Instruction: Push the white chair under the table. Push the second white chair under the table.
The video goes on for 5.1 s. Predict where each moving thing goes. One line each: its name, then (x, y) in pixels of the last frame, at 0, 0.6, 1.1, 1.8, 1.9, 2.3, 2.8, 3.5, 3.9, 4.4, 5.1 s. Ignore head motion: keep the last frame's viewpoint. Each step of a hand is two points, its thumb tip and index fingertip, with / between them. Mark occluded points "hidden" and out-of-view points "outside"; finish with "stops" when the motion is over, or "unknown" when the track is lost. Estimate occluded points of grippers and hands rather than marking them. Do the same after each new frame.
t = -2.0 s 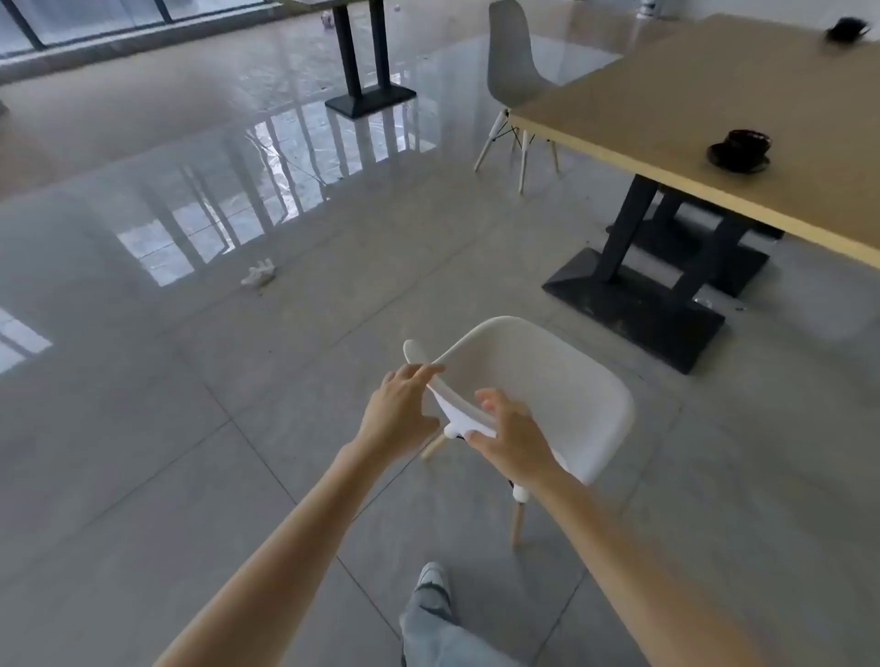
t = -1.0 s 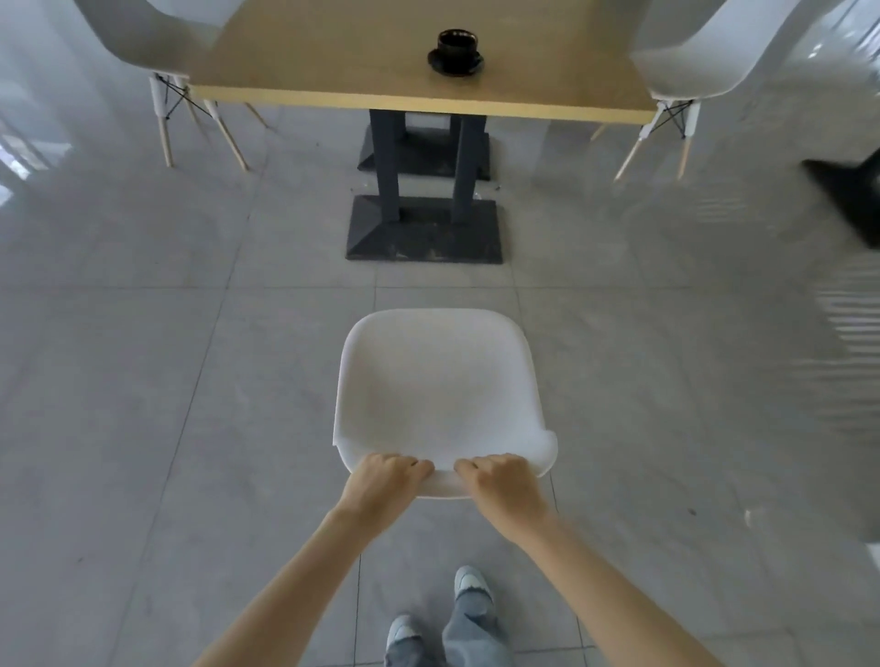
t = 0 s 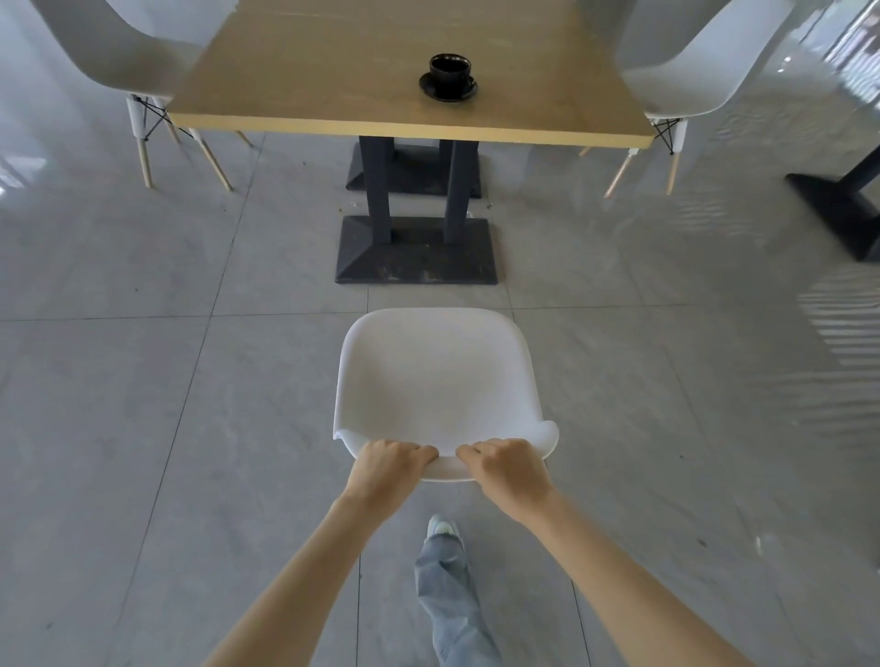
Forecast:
white chair with wooden legs: (439, 392) (439, 316) (445, 274) (441, 243) (440, 238) (436, 219) (434, 198) (434, 190) (432, 189) (446, 254) (446, 254)
left hand: (389, 513)/(413, 491) (396, 416)/(413, 398) (406, 356)/(421, 344) (404, 320)/(418, 303) (403, 314)/(417, 297) (399, 289)/(414, 272) (395, 263)/(410, 246) (408, 252)/(416, 237) (430, 221)/(427, 198) (358, 124)/(335, 107) outside
right hand: (504, 504)/(484, 487) (492, 413)/(474, 393) (493, 358)/(478, 339) (484, 316)/(469, 298) (482, 309)/(468, 291) (478, 284)/(463, 269) (477, 260)/(460, 245) (482, 248)/(464, 235) (452, 219)/(444, 205) (381, 140)/(386, 128) outside/(13, 11)

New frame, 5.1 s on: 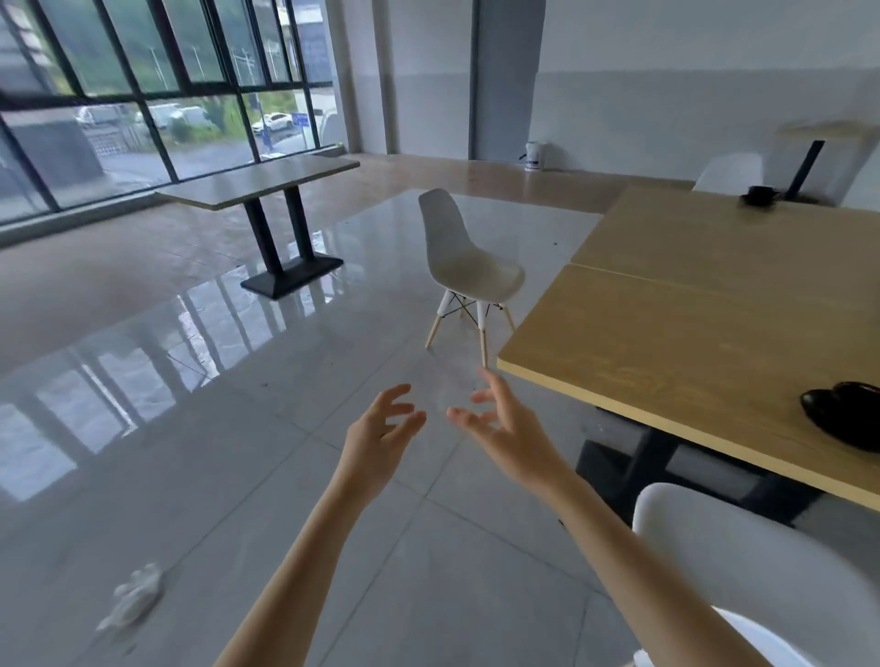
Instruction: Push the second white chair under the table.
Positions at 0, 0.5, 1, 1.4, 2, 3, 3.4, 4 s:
left hand: (419, 415)/(413, 387) (344, 290)/(340, 272) (332, 221)/(326, 213) (328, 205)/(328, 204) (360, 173)/(363, 170) (433, 168)/(442, 168) (431, 180)/(442, 181) (429, 206)/(431, 206)
right hand: (450, 405)/(476, 359) (358, 296)/(380, 281) (344, 215)/(358, 209) (336, 203)/(348, 202) (374, 181)/(381, 183) (432, 170)/(441, 172) (427, 185)/(435, 189) (415, 211)/(422, 208)

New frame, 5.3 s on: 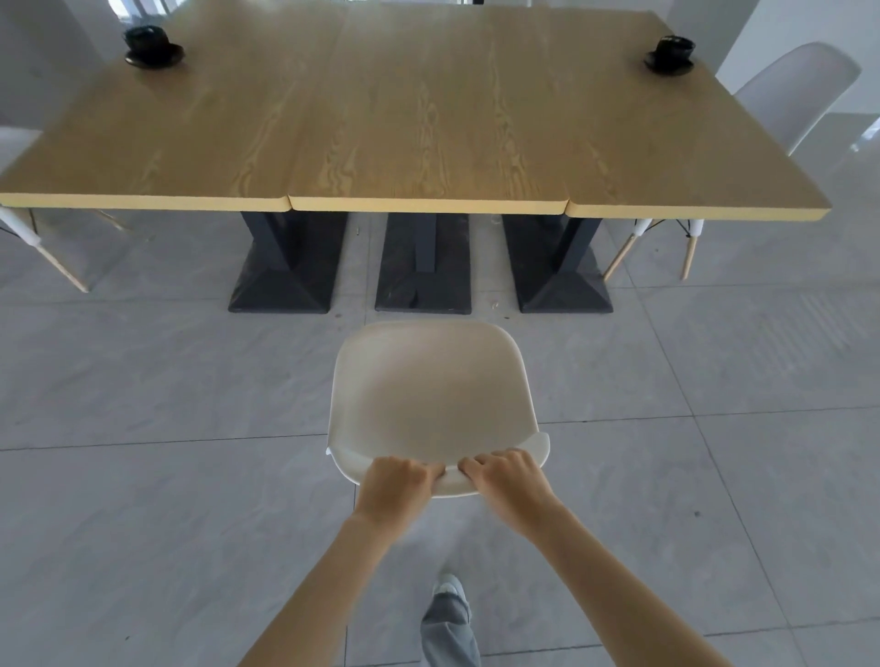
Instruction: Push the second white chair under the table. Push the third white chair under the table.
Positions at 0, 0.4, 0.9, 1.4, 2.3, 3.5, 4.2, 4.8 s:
white chair with wooden legs: (433, 406) (433, 361) (431, 322) (429, 283) (419, 254) (377, 250) stops
left hand: (406, 532)/(418, 507) (412, 447)/(421, 433) (407, 391)/(418, 373) (403, 335)/(413, 319) (400, 282)/(407, 281) outside outside outside
right hand: (496, 530)/(481, 503) (493, 457)/(480, 429) (483, 393)/(470, 368) (474, 338)/(462, 317) (447, 275)/(437, 272) outside outside outside

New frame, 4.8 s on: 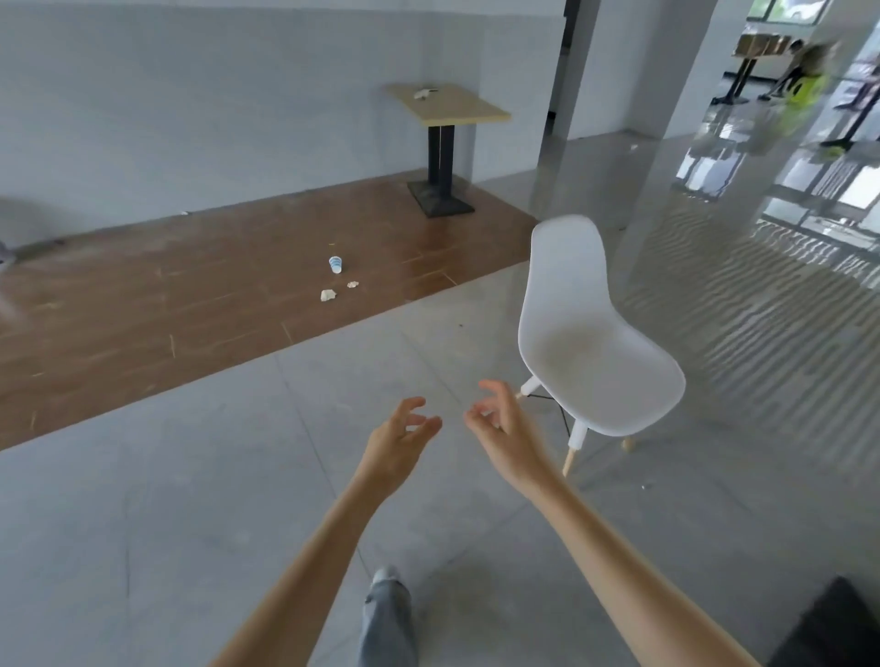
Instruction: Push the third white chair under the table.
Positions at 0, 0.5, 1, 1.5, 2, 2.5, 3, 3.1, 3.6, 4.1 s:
white chair with wooden legs: (591, 351) (591, 351) (591, 351) (591, 351) (591, 351) (586, 343) (591, 333) (594, 334) (615, 345) (649, 363)
left hand: (437, 416)/(427, 400) (448, 246)/(448, 243) (512, 194)/(516, 195) (564, 206)/(582, 208) (573, 216)/(593, 224) (564, 238)/(567, 248) (568, 237)/(569, 235) (569, 239)/(571, 236) (586, 255)/(589, 252) (616, 275)/(620, 274)
right hand: (468, 410)/(478, 381) (469, 248)/(483, 244) (525, 215)/(535, 215) (566, 214)/(580, 218) (560, 219)/(575, 231) (550, 238)/(555, 246) (536, 245)/(547, 243) (539, 247)/(549, 244) (556, 264)/(569, 262) (584, 284)/(600, 284)

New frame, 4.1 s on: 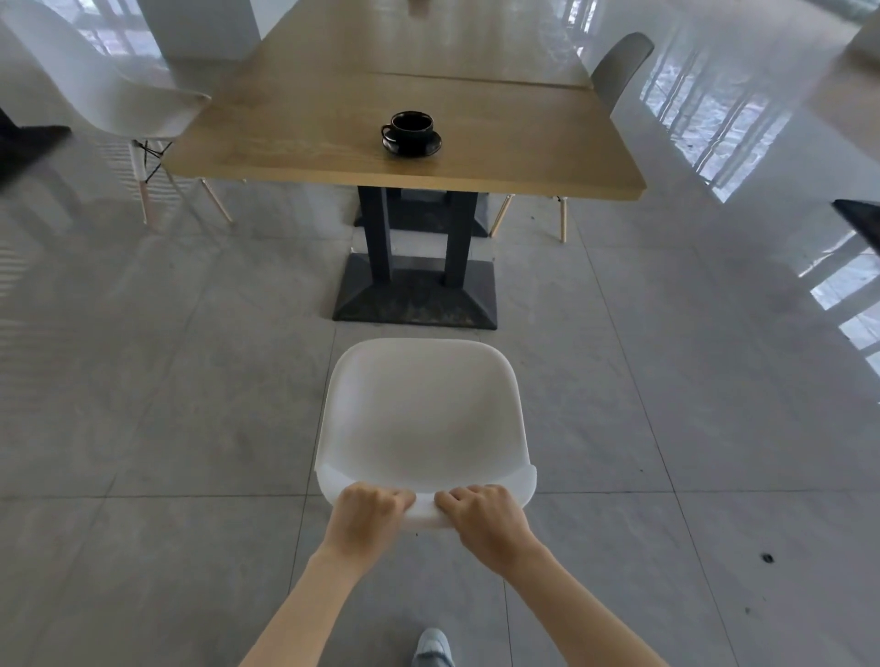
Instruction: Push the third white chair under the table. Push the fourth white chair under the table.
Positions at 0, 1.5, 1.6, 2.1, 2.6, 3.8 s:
white chair with wooden legs: (425, 429) (423, 308) (422, 303) (422, 285) (422, 285) (356, 236)
left hand: (377, 556)/(389, 539) (388, 360)/(388, 334) (385, 348)/(387, 325) (386, 305)/(391, 298) (384, 317)/(390, 306) (74, 157)/(77, 165)
right hand: (471, 571)/(459, 538) (452, 360)/(440, 338) (448, 352)/(438, 331) (445, 326)/(438, 306) (434, 302)/(433, 296) (112, 99)/(109, 94)

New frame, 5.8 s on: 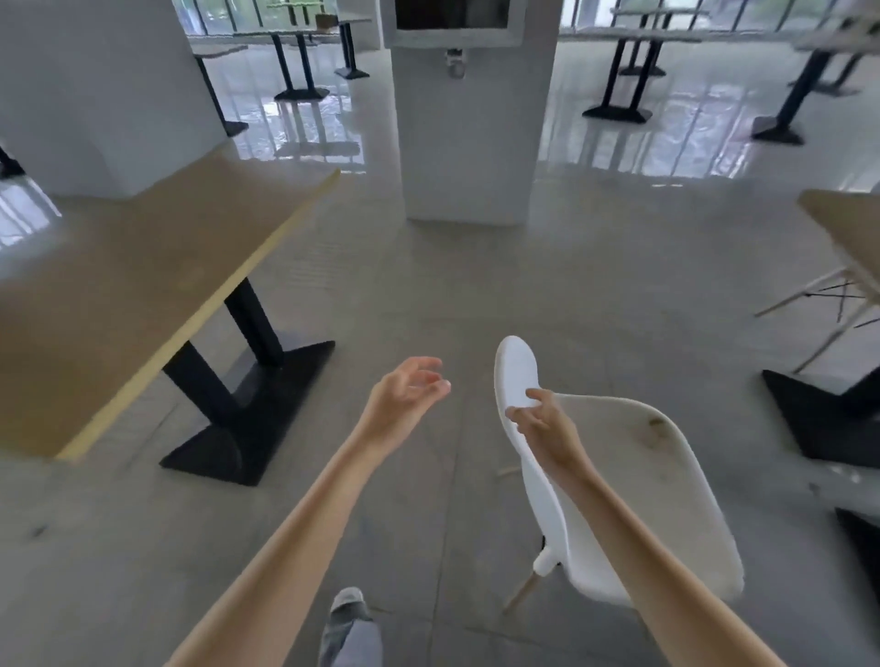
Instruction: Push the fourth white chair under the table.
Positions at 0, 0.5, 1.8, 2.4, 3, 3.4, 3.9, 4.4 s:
white chair with stained seat: (619, 488) (619, 488) (598, 477) (633, 480) (726, 492) (769, 499) (831, 505) outside
left hand: (447, 380)/(445, 363) (464, 331)/(478, 317) (489, 377)/(495, 384) (534, 372)/(540, 378) (634, 381)/(648, 385) (686, 382)/(698, 390) (751, 382)/(771, 392) (821, 390)/(841, 396)
right hand: (510, 412)/(522, 394) (511, 369)/(542, 363) (478, 456)/(496, 436) (531, 449)/(543, 430) (647, 461)/(664, 440) (705, 465)/(722, 444) (785, 470)/(801, 448) (864, 475)/outside

